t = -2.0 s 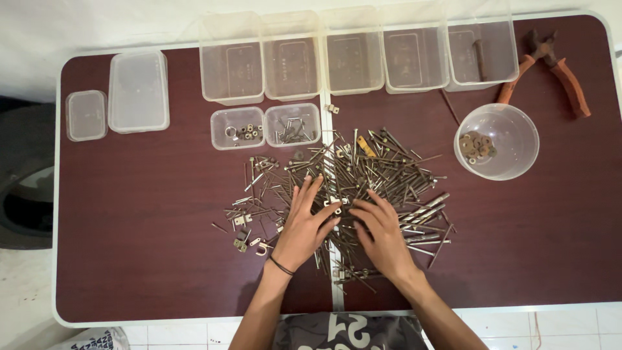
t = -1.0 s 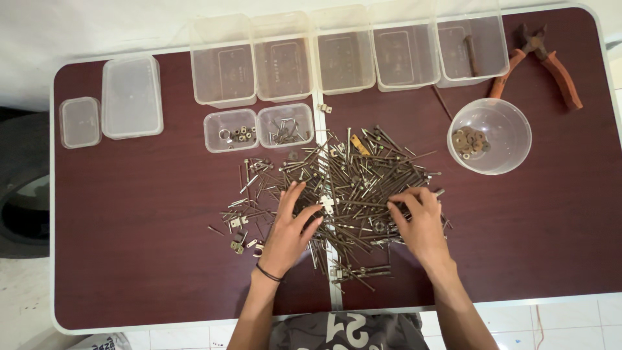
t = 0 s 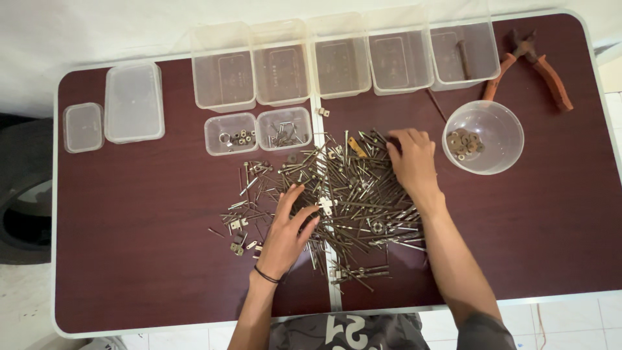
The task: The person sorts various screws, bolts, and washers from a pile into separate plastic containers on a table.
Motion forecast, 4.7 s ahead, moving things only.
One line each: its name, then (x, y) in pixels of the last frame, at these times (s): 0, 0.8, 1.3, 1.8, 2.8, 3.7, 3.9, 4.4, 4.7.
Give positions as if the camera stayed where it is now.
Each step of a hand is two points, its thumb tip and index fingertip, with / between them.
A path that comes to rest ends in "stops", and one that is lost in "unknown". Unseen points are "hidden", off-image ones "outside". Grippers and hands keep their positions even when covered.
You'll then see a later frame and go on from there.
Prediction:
short dark bolt: hidden (404, 123) (472, 70) (441, 63) (440, 69) stops
left hand: (317, 221)/(317, 208) (321, 221)/(321, 208) (320, 219)/(319, 207) (320, 216)/(320, 203) (301, 219)/(300, 208) (286, 244)/(284, 238) (307, 258)/(304, 251) (323, 278)/(323, 263) (321, 262)/(320, 247)
right hand: (390, 146)/(390, 133) (405, 134)/(404, 116) (483, 57)/(489, 37) (444, 58)/(441, 50) (420, 109)/(424, 96) (358, 213)/(357, 202) (364, 216)/(362, 206) (370, 225)/(368, 214) (357, 240)/(354, 229)

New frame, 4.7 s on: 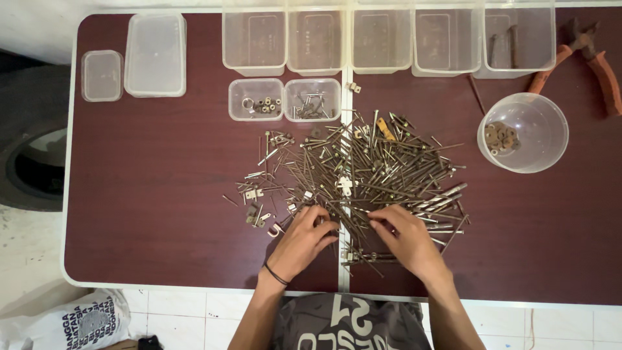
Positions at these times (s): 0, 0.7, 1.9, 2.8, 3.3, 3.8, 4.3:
left hand: (335, 241)/(336, 226) (327, 221)/(328, 209) (340, 228)/(342, 217) (350, 237)/(354, 211) (344, 221)/(350, 199) (290, 210)/(291, 201) (241, 207)/(238, 196)
right hand: (374, 223)/(372, 212) (401, 212)/(400, 201) (389, 269)/(387, 245) (354, 234)/(359, 211) (350, 224)/(359, 198) (334, 255)/(332, 216) (349, 223)/(348, 204)

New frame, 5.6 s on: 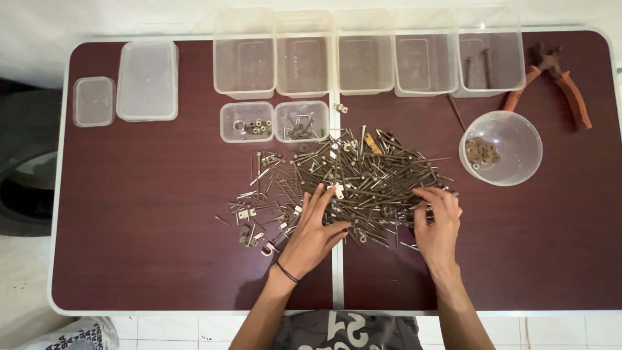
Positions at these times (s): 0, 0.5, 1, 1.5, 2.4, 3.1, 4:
left hand: (345, 235)/(349, 224) (327, 218)/(325, 204) (331, 223)/(332, 211) (317, 213)/(314, 199) (312, 215)/(310, 201) (315, 217)/(314, 206) (317, 218)/(318, 205)
right hand: (421, 204)/(417, 191) (417, 208)/(410, 196) (415, 215)/(407, 207) (443, 218)/(434, 205) (435, 213)/(436, 203) (446, 219)/(450, 206) (379, 209)/(378, 194)

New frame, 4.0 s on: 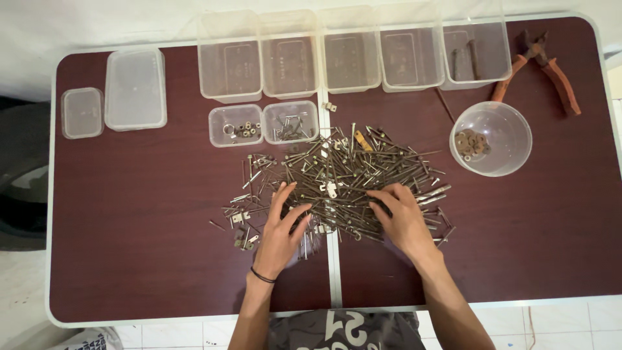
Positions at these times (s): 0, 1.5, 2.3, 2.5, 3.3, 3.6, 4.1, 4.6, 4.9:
left hand: (310, 218)/(310, 205) (298, 216)/(296, 202) (293, 218)/(290, 213) (292, 218)/(288, 213) (277, 215)/(274, 212) (273, 215)/(270, 211) (287, 214)/(285, 208) (290, 214)/(289, 210) (292, 214)/(291, 210)
right hand: (371, 207)/(370, 192) (358, 212)/(359, 199) (337, 227)/(339, 222) (341, 225)/(344, 220) (315, 218)/(311, 205) (304, 224)/(301, 213) (322, 205)/(320, 193) (312, 222)/(308, 209) (313, 224)/(312, 211)

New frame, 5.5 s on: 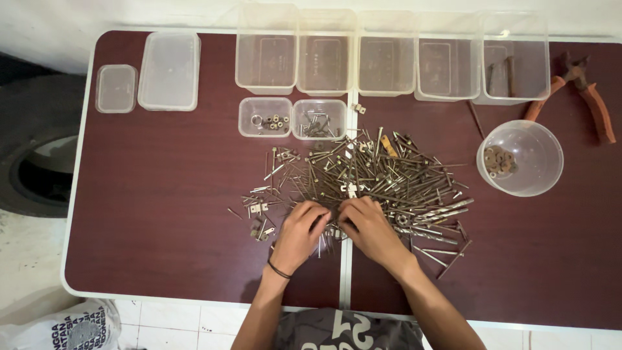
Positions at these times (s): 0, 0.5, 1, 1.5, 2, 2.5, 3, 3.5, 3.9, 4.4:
thick dark threaded bolt: hidden hidden hidden (434, 141) (540, 73) (515, 73) (504, 76) stops
left hand: (328, 217)/(326, 211) (331, 215)/(330, 211) (340, 208)/(339, 201) (358, 206)/(356, 198) (354, 202)/(352, 195) (352, 197)/(350, 189) (354, 196)/(352, 188) (365, 213)/(364, 201) (368, 230)/(368, 205) (366, 239)/(367, 216)
right hand: (341, 229)/(342, 220) (400, 145)/(401, 130) (392, 156)/(394, 148) (437, 140)/(438, 128) (550, 63)/(560, 54) (517, 64)/(517, 58) (517, 58)/(518, 55) (437, 138)/(437, 131) (372, 206)/(372, 184) (379, 212)/(383, 199)

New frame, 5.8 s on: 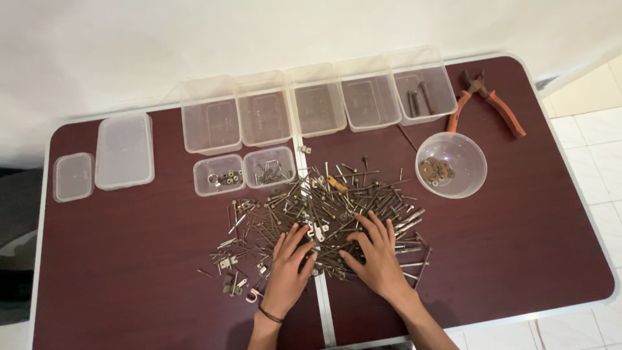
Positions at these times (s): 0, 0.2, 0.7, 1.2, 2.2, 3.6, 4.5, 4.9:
left hand: (315, 256)/(314, 243) (313, 256)/(313, 242) (315, 257)/(313, 247) (317, 263)/(315, 248) (305, 260)/(304, 247) (245, 259)/(250, 247) (281, 262)/(281, 249) (214, 258)/(214, 246)
right hand: (343, 253)/(350, 239) (346, 251)/(354, 241) (355, 254)/(355, 248) (349, 250)/(350, 235) (330, 249)/(326, 235) (333, 243)/(334, 237) stops

